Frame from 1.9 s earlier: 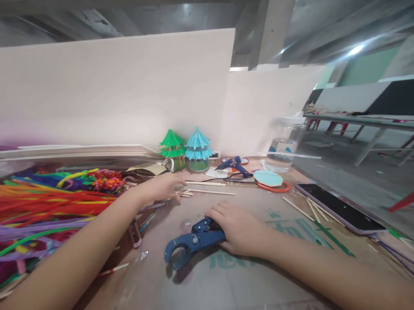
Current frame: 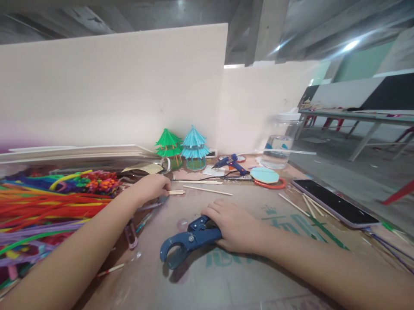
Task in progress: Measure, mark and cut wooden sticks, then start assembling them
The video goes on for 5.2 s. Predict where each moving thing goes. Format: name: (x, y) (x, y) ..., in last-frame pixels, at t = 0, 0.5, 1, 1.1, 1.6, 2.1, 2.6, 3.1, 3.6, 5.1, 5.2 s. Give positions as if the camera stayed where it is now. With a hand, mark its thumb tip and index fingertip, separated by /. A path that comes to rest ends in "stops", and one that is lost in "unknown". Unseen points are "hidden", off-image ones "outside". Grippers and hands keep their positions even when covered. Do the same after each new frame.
blue pipe cutter: (195, 237) (195, 237) (195, 235) (198, 231) (219, 185) (216, 193) (214, 196) (213, 196) (213, 196) (217, 197) (216, 198)
long wooden stick: (208, 190) (208, 190) (208, 190) (205, 182) (187, 163) (205, 165) (214, 171) (213, 171) (210, 170) (213, 178) (213, 180)
left hand: (173, 192)/(172, 187) (187, 187)/(189, 187) (212, 185)/(210, 176) (211, 178)/(209, 173) (190, 178)/(191, 181) (192, 186)/(194, 199) (195, 192)/(195, 205) (195, 195)/(194, 204) (198, 196)/(197, 202) (189, 192)/(192, 198) (187, 194)/(192, 201)
right hand: (211, 237)/(203, 222) (211, 237)/(203, 222) (212, 234)/(203, 222) (215, 230)/(204, 216) (214, 198)/(213, 191) (210, 207)/(207, 196) (209, 211)/(205, 195) (209, 211)/(205, 196) (209, 211)/(205, 196) (212, 209)/(210, 194) (212, 209)/(210, 193)

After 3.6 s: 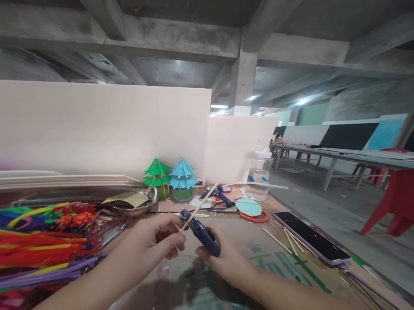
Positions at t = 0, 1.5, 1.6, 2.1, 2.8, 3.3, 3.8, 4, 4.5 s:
long wooden stick: (199, 207) (194, 221) (196, 222) (209, 221) (212, 220) (212, 219) (211, 216) (204, 216) (188, 217)
left hand: (186, 235)/(185, 242) (178, 231)/(180, 237) (176, 233)/(180, 241) (178, 236)/(181, 246) (178, 235)/(182, 246) (179, 235)/(183, 245) (179, 235)/(183, 245) (179, 237)/(179, 249) (182, 232)/(174, 249)
right hand: (197, 252)/(194, 233) (200, 249)/(198, 231) (200, 250)/(198, 230) (202, 248)/(199, 229) (203, 249)/(200, 230) (202, 249)/(199, 231) (204, 249)/(203, 238) (202, 249)/(203, 246) (198, 257)/(205, 260)

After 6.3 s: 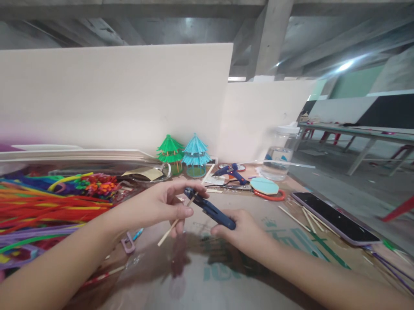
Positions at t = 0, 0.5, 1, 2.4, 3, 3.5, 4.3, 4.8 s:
blue pipe cutter: (211, 209) (208, 206) (202, 271) (233, 195) (237, 193) (238, 189) (229, 188) (226, 190)
long wooden stick: (186, 205) (159, 222) hidden hidden hidden hidden hidden hidden
cut piece of wooden stick: hidden (196, 166) (219, 181) hidden hidden hidden hidden hidden
left hand: (199, 214)/(207, 196) (192, 205)/(203, 183) (219, 201)/(220, 195) (187, 199)/(189, 199) (211, 233)/(204, 232) (182, 185)/(176, 194) (174, 203)/(172, 197) unknown
right hand: (207, 230)/(220, 234) (208, 224)/(214, 223) (206, 251)/(199, 245) (225, 211)/(222, 205) (221, 200)/(220, 201) (222, 195)/(221, 203) (214, 206)/(217, 208) (213, 206)/(216, 207)

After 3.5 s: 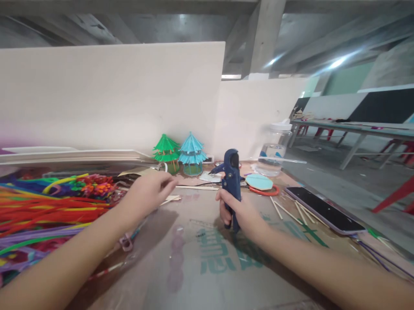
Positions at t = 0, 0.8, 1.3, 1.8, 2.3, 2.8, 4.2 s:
blue pipe cutter: (232, 185) (224, 184) (220, 187) (218, 185) (218, 186) (212, 197) (212, 199)
long wooden stick: (197, 188) (197, 188) (197, 188) (206, 175) (221, 154) hidden hidden
left hand: (178, 183)/(173, 193) (171, 201)/(169, 196) unknown
right hand: (216, 192)/(216, 199) (210, 203)/(213, 205) (208, 203)/(212, 203) (208, 202)/(211, 200) (208, 204)/(210, 200) (207, 210)/(207, 201) (206, 212)/(205, 198)

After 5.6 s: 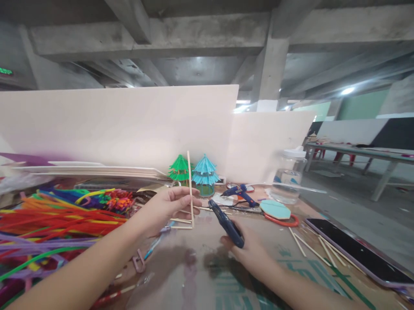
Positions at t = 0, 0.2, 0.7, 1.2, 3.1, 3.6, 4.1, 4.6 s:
blue pipe cutter: (226, 224) (226, 224) (225, 225) (222, 230) (238, 236) stops
long wooden chopstick: hidden hidden hidden hidden (84, 308) (94, 294) (205, 200) (212, 209)
red chopstick wrapper: (111, 297) (111, 297) (111, 297) (111, 297) (111, 297) (108, 288) (202, 201) (216, 207)
left hand: (199, 196)/(197, 196) (198, 195)/(193, 194) (196, 201)/(197, 194) (195, 196)/(189, 197) (152, 203)/(154, 203) (155, 204)/(157, 208) (177, 207)/(174, 219) (188, 220)/(195, 209)
right hand: (222, 236)/(218, 222) (221, 238)/(218, 224) (221, 239)/(217, 226) (230, 244)/(225, 222) outside (155, 267)/(146, 266) (227, 189)/(224, 196) (222, 194)/(214, 213)

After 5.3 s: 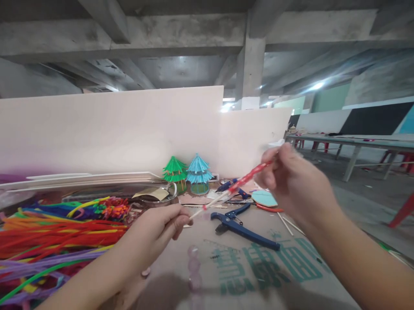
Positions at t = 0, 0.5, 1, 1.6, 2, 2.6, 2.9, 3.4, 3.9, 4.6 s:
blue pipe cutter: (238, 227) (238, 227) (238, 227) (236, 226) (228, 218) (235, 199) (236, 201) (238, 205) (238, 207) (238, 203)
long wooden chopstick: (208, 205) (171, 182) (194, 179) (191, 183) (191, 184) (201, 191) (211, 201) stops
left hand: (187, 215)/(184, 232) (182, 213)/(178, 213) (182, 209)/(185, 214) (179, 206)/(179, 222) (179, 203)/(182, 212) (187, 211)/(196, 200) (192, 219)/(206, 207) (192, 220)/(205, 207) stops

